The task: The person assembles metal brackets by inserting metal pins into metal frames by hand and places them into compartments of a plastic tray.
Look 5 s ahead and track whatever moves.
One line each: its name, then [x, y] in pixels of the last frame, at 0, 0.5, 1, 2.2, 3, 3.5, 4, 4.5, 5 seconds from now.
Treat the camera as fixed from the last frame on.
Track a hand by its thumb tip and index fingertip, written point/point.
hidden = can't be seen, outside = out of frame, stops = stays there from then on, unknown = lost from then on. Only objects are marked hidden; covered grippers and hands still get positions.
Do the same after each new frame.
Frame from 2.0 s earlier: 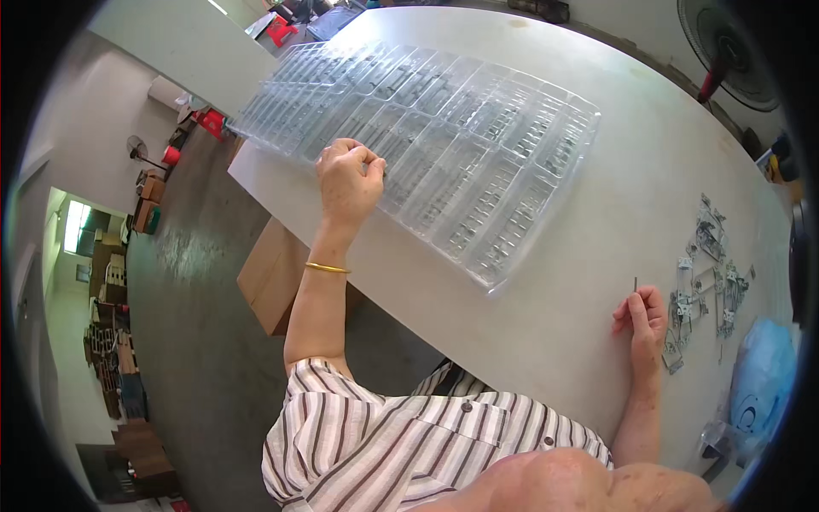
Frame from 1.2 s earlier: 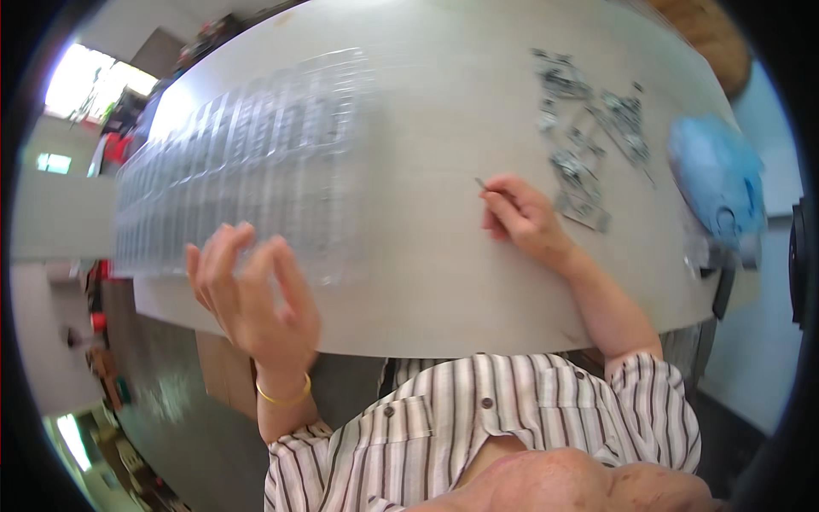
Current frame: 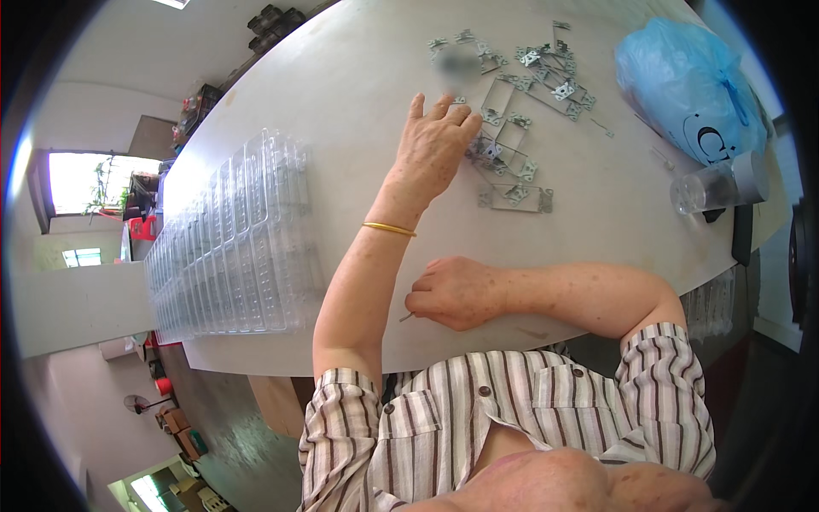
thin metal pin tool: [407, 317] [410, 317] [423, 299] [394, 209] [390, 211] [423, 229] [425, 204] [399, 203] [406, 205]
rectangular metal bracket: [475, 136] [457, 153] [387, 230] [379, 220] [386, 220] [403, 225] [379, 236] [380, 223] [380, 219]
left hand: [443, 134]/[475, 117] [453, 176]/[446, 153] [388, 218]/[389, 225] [378, 219]/[400, 237] [394, 227]/[404, 243] [411, 235]/[411, 244] [373, 221]/[396, 243] [375, 219]/[398, 235] [380, 221]/[399, 238]
right hand: [422, 316]/[426, 308] [425, 313]/[432, 308] [437, 304]/[433, 299] [407, 216]/[412, 220] [398, 215]/[406, 210] [402, 213]/[416, 223] [405, 187]/[412, 196] [409, 207]/[412, 212] [416, 211]/[415, 207]

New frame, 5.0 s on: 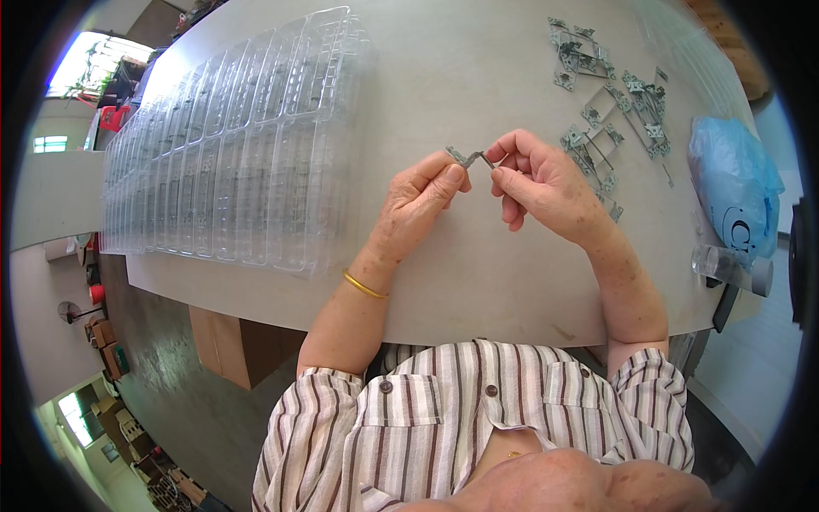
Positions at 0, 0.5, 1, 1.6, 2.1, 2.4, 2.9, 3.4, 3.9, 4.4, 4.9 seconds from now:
thin metal pin tool: [488, 160] [507, 191] [511, 169] [484, 155] [489, 155] [484, 164] [496, 126] [489, 140] [484, 158] [483, 160] [517, 139]
rectangular metal bracket: [458, 164] [482, 183] [495, 204] [452, 177] [446, 173] [462, 188] [455, 142] [453, 173] [456, 181] [470, 184] [482, 183]
left hand: [457, 166]/[463, 192] [482, 194]/[474, 212] [491, 211]/[480, 231] [445, 154]/[454, 185] [448, 158]/[464, 182] [463, 168]/[479, 197] [450, 170]/[458, 122] [442, 155]/[469, 149] [455, 168]/[475, 161] [482, 193]/[481, 177] [475, 190]/[485, 179]
right hand: [500, 171]/[493, 166] [501, 167]/[494, 177] [507, 141]/[512, 157] [494, 162]/[514, 160] [502, 173]/[514, 184] [494, 178]/[502, 182] [508, 136]/[500, 151] [504, 153]/[499, 161] [499, 170]/[498, 171] [498, 170]/[495, 173] [520, 134]/[514, 144]

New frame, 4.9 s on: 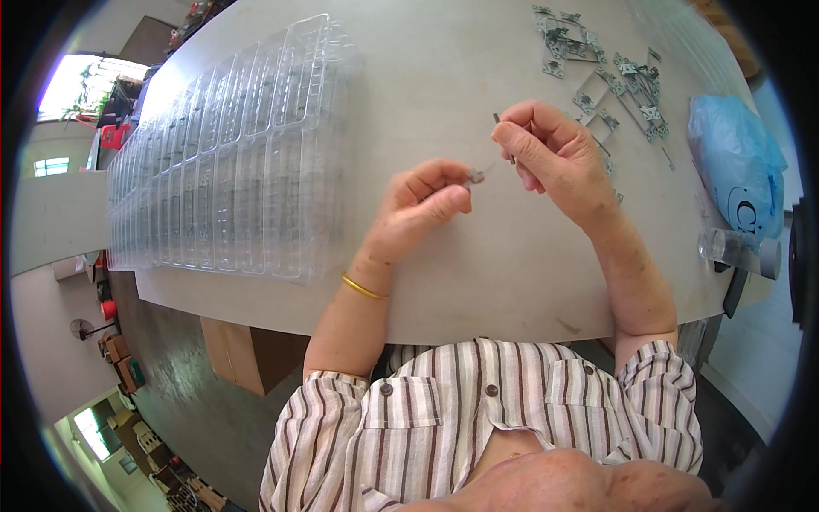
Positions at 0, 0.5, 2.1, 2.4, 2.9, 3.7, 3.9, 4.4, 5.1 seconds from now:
thin metal pin tool: [502, 132] [474, 146] [470, 157] [471, 156] [496, 126] [518, 99] [523, 98] [535, 96] hidden
rectangular metal bracket: [471, 179] [438, 177] [442, 173] [461, 171] [463, 157] [473, 154] [480, 152] [490, 150] [515, 153]
left hand: [464, 187]/[476, 174] [434, 165]/[460, 158] [438, 162]/[459, 160] [458, 172]/[468, 166] [461, 172]/[459, 159] [414, 142]/[437, 131] [421, 144]/[439, 133] [459, 159]/[465, 152] [468, 165]/[476, 165]
right hand: [505, 126]/[500, 137] [487, 154]/[489, 162] [488, 166]/[492, 175] [489, 166]/[493, 177] [502, 142]/[499, 150] [518, 116]/[512, 119] [524, 113]/[519, 117] [535, 112]/[526, 114] [540, 94]/[531, 101]

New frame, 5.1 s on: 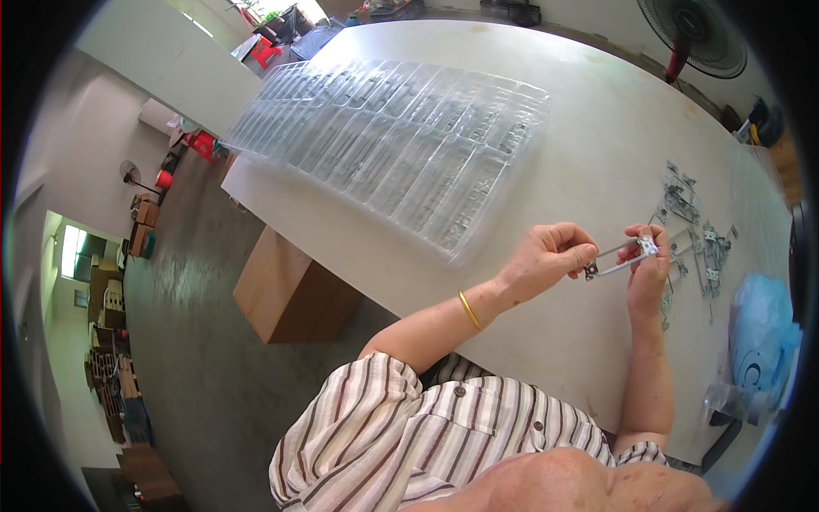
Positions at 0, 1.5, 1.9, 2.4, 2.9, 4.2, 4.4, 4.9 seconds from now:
thin metal pin tool: hidden [578, 248] [578, 248] [577, 249] [578, 248] [594, 237] [596, 242] [598, 256]
rectangular metal bracket: [618, 259] [403, 99] stops
left hand: [593, 249]/[594, 253] [395, 96]/[387, 103] [400, 102]/[390, 107] [399, 102]/[400, 100] [399, 107]/[396, 104] [601, 285]/[577, 289] [603, 288]/[578, 292] [599, 306]/[583, 307]
right hand: [648, 227]/[640, 230] [579, 258]/[584, 260] [578, 258]/[583, 260] [577, 260]/[583, 261] [578, 259]/[583, 262] [588, 245]/[594, 246] [590, 250]/[596, 251] [592, 264]/[596, 259]

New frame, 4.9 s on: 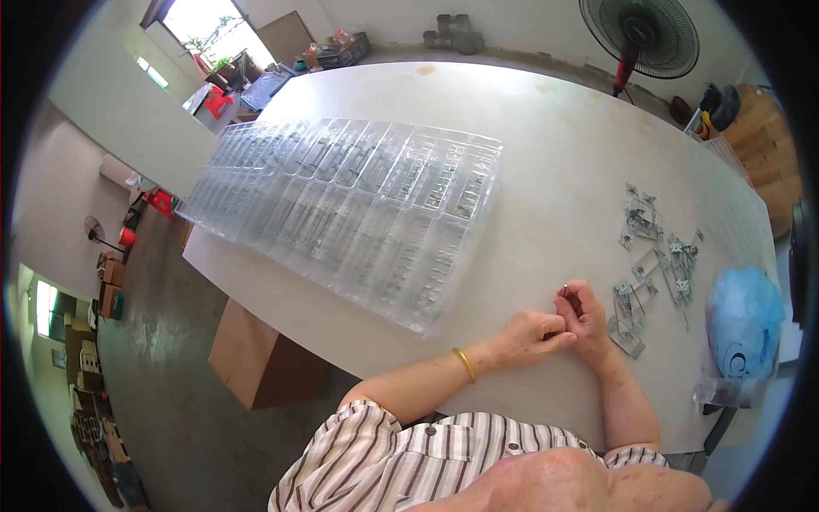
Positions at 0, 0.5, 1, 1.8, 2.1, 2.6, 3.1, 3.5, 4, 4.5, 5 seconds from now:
thin metal pin tool: [564, 289] [556, 288] [664, 304] [636, 330] [640, 329] [564, 333] [578, 273] [566, 271] [558, 270] [555, 277] [560, 286]
rectangular metal bracket: [624, 338] [624, 338] [624, 338] [616, 327] [618, 324] [558, 301] [537, 294] stops
left hand: [571, 338]/[555, 341] [564, 339]/[546, 342] [562, 338]/[542, 344] [562, 337]/[541, 342] [563, 338]/[542, 341] [555, 296]/[565, 287] [532, 270]/[559, 287] [529, 270]/[560, 293] [532, 274]/[555, 284] [553, 291]/[564, 287] [562, 307]/[556, 290]
right hand: [559, 299]/[563, 293] [552, 300]/[558, 292] [655, 310]/[661, 308] [634, 334]/[640, 333] [634, 335]/[639, 336] [572, 332]/[578, 330] [573, 279]/[579, 273] [565, 273]/[569, 265] [561, 275]/[564, 269] [566, 284]/[555, 266] [567, 287]/[565, 287]

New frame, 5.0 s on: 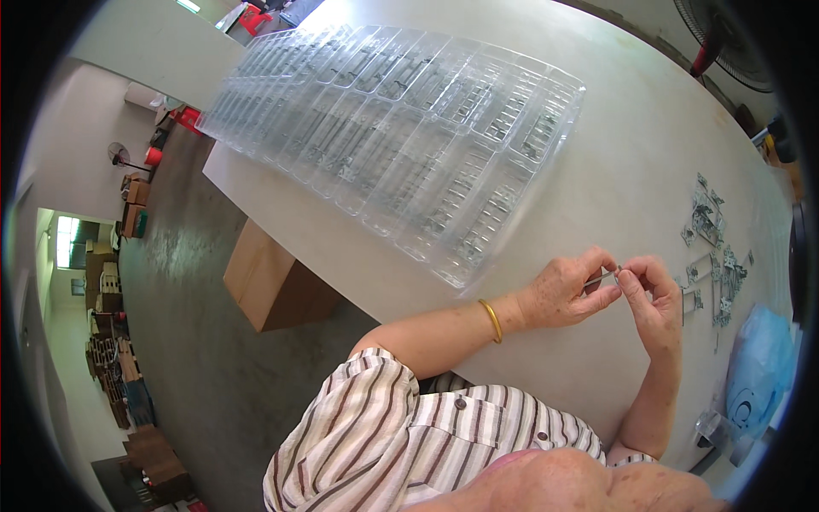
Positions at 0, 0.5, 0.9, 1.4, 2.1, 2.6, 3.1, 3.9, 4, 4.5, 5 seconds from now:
thin metal pin tool: [618, 269] [638, 244] [619, 256] [616, 257] [620, 257] [622, 256] [609, 259] [631, 258] [643, 251] [629, 254] [629, 259]
rectangular metal bracket: [598, 279] [589, 269] [588, 270] [601, 265] [600, 304] [588, 272] [605, 270] [598, 276] [609, 262] [610, 249] [604, 273]
left hand: [613, 293]/[611, 271] [591, 242]/[609, 261] [589, 241]/[607, 258] [598, 259]/[608, 265] [604, 321]/[609, 304] [591, 246]/[605, 262] [601, 261]/[606, 267] [583, 231]/[618, 249] [577, 228]/[619, 233] [587, 253]/[612, 221] [599, 257]/[621, 266]
right hand: [626, 273]/[623, 272] [644, 257]/[643, 251] [630, 268]/[629, 262] [628, 267]/[624, 259] [627, 279]/[629, 287] [631, 267]/[627, 266] [618, 274]/[618, 279] [631, 276]/[631, 275] [641, 264]/[638, 267] [637, 263]/[632, 270] [640, 277]/[635, 276]

